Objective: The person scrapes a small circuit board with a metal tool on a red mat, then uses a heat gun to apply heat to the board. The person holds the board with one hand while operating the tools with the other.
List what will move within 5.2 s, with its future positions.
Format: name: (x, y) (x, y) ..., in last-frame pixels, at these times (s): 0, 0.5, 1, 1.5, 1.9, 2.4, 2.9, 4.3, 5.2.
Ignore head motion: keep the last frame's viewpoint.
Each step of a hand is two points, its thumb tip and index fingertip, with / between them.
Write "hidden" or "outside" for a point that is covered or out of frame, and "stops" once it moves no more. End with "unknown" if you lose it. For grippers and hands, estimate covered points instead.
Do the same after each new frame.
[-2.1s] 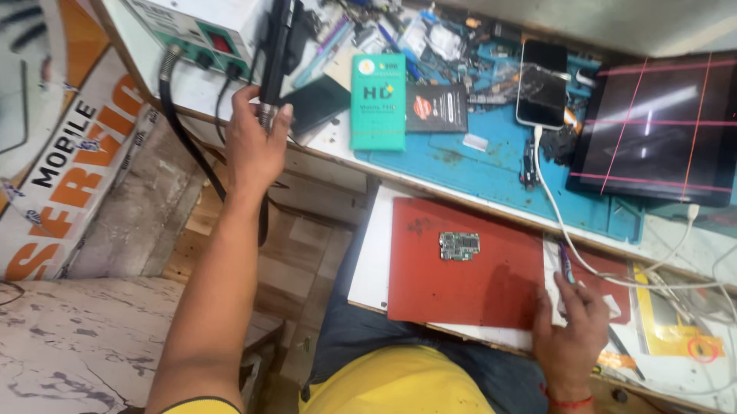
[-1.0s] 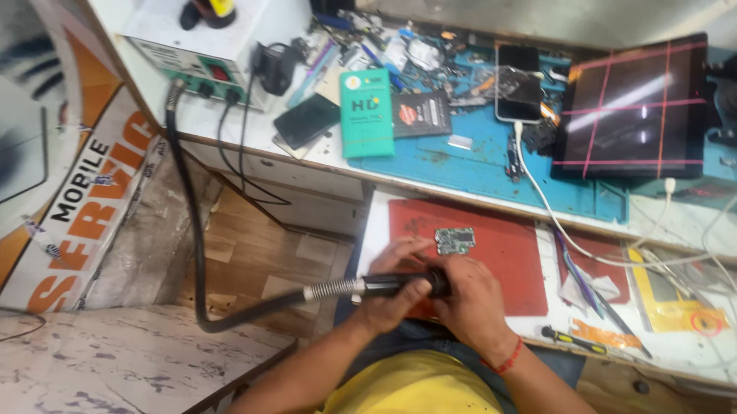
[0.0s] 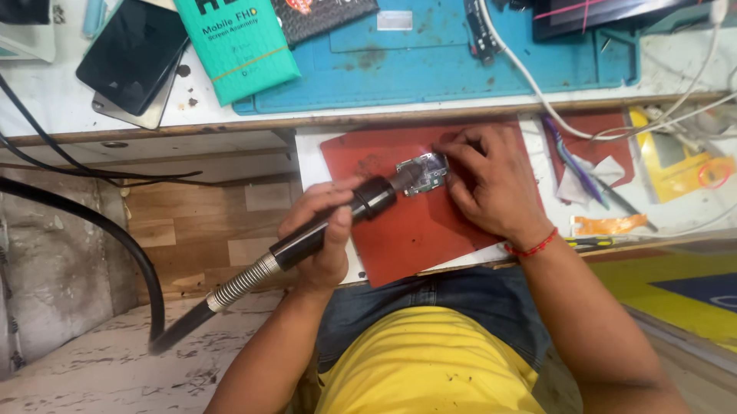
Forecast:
black heat gun handpiece: (334, 224) (344, 225) (350, 220) (345, 213) (338, 217) (336, 229) (331, 217) (343, 220) (337, 250)
left hand: (346, 214)/(349, 198) (355, 217)/(356, 203) (350, 214)/(353, 203) (344, 205)/(348, 196) (349, 206)/(351, 197) (355, 221)/(352, 207) (342, 202)/(342, 195) (357, 212)/(353, 201) (346, 237)/(348, 226)

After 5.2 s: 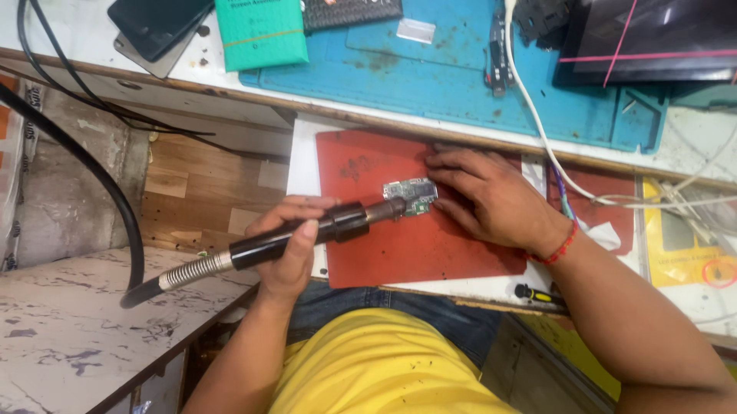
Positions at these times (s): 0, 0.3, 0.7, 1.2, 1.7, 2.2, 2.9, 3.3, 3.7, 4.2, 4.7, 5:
black heat gun handpiece: (299, 233) (307, 234) (307, 237) (294, 222) (302, 230) (310, 231) (311, 238) (301, 233) (296, 230) (300, 232) (301, 235) (312, 243)
left hand: (312, 223)/(319, 214) (320, 224)/(324, 217) (321, 226)/(326, 220) (301, 215)/(307, 204) (314, 221)/(318, 214) (323, 229)/(325, 216) (329, 235)/(327, 221) (314, 225)/(315, 213) (305, 219)/(307, 207) (310, 223)/(312, 211) (316, 231)/(317, 218) (329, 235)/(327, 222)

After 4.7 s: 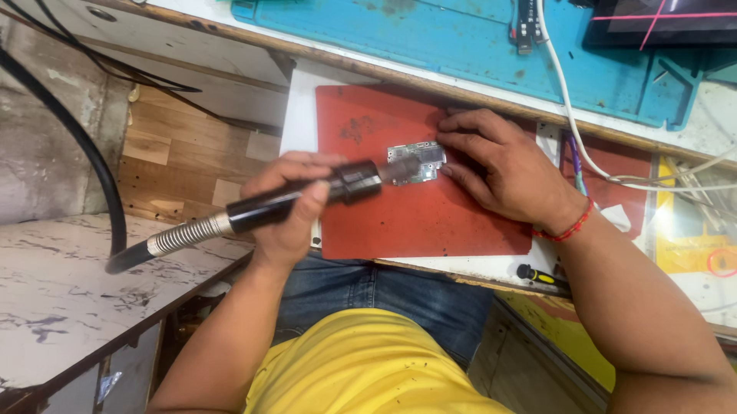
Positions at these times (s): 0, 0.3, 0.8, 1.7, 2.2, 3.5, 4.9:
black heat gun handpiece: (307, 195) (319, 205) (307, 199) (318, 208) (312, 199) (320, 202) (319, 206)
left hand: (325, 192)/(325, 179) (339, 196)/(336, 184) (321, 189)/(323, 179) (337, 200)/(337, 189) (328, 190)/(327, 178) (339, 201)/(335, 184) (339, 203)/(336, 188)

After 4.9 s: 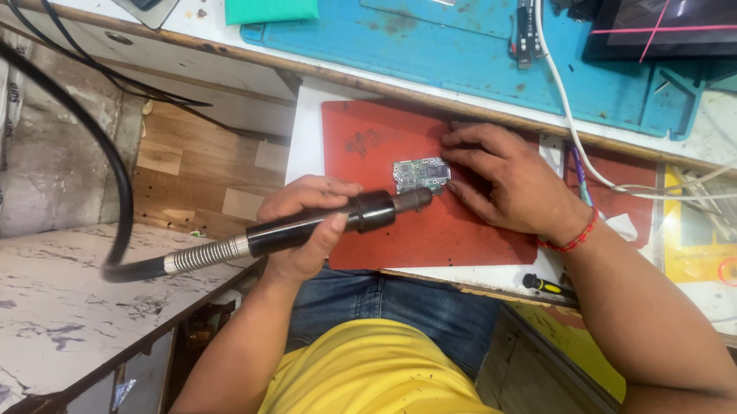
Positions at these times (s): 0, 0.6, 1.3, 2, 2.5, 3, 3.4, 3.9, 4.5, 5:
black heat gun handpiece: (325, 220) (303, 196) (309, 194) (312, 200) (316, 201) (324, 215) (312, 207) (319, 211) (311, 204) (316, 202)
left hand: (345, 216)/(342, 201) (318, 185)/(319, 175) (325, 185)/(323, 175) (327, 191)/(326, 182) (332, 195)/(330, 184) (346, 212)/(345, 199) (329, 198)/(331, 189) (339, 202)/(336, 192) (325, 192)/(327, 188) (330, 192)/(329, 185)

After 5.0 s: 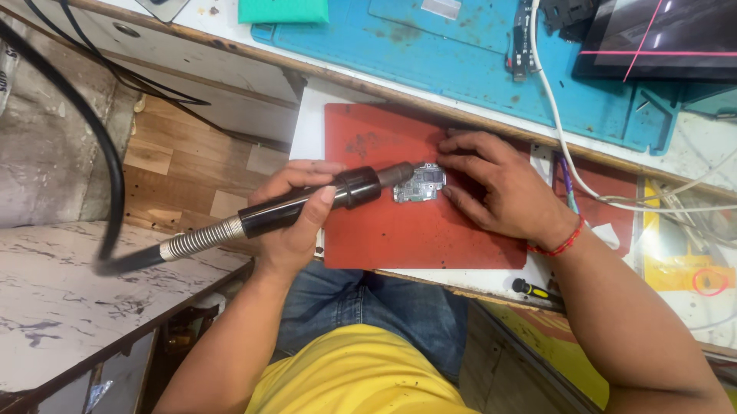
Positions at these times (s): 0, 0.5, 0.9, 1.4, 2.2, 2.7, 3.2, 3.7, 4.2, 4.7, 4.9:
black heat gun handpiece: (314, 200) (316, 199) (314, 201) (317, 202) (325, 214) (332, 216) (326, 211) (319, 202) (312, 195) (320, 197) (312, 202)
left hand: (329, 190)/(327, 184) (331, 192)/(331, 183) (329, 190)/(328, 184) (333, 193)/(330, 182) (345, 212)/(342, 199) (352, 215)/(350, 198) (343, 208)/(345, 189) (334, 194)/(336, 183) (327, 188)/(329, 175) (336, 189)/(334, 178) (324, 194)/(327, 184)

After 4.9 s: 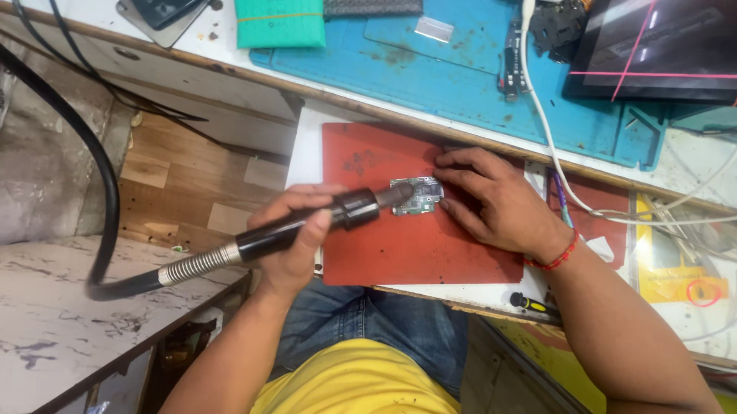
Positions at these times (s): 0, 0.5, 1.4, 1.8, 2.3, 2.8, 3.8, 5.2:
black heat gun handpiece: (312, 223) (311, 220) (316, 225) (329, 238) (328, 244) (330, 244) (315, 238) (324, 240)
left hand: (324, 215)/(327, 205) (326, 209)/(328, 199) (331, 217)/(331, 205) (346, 233)/(344, 218) (348, 240)/(346, 224) (348, 240)/(346, 225) (331, 226)/(332, 217) (342, 236)/(343, 220)

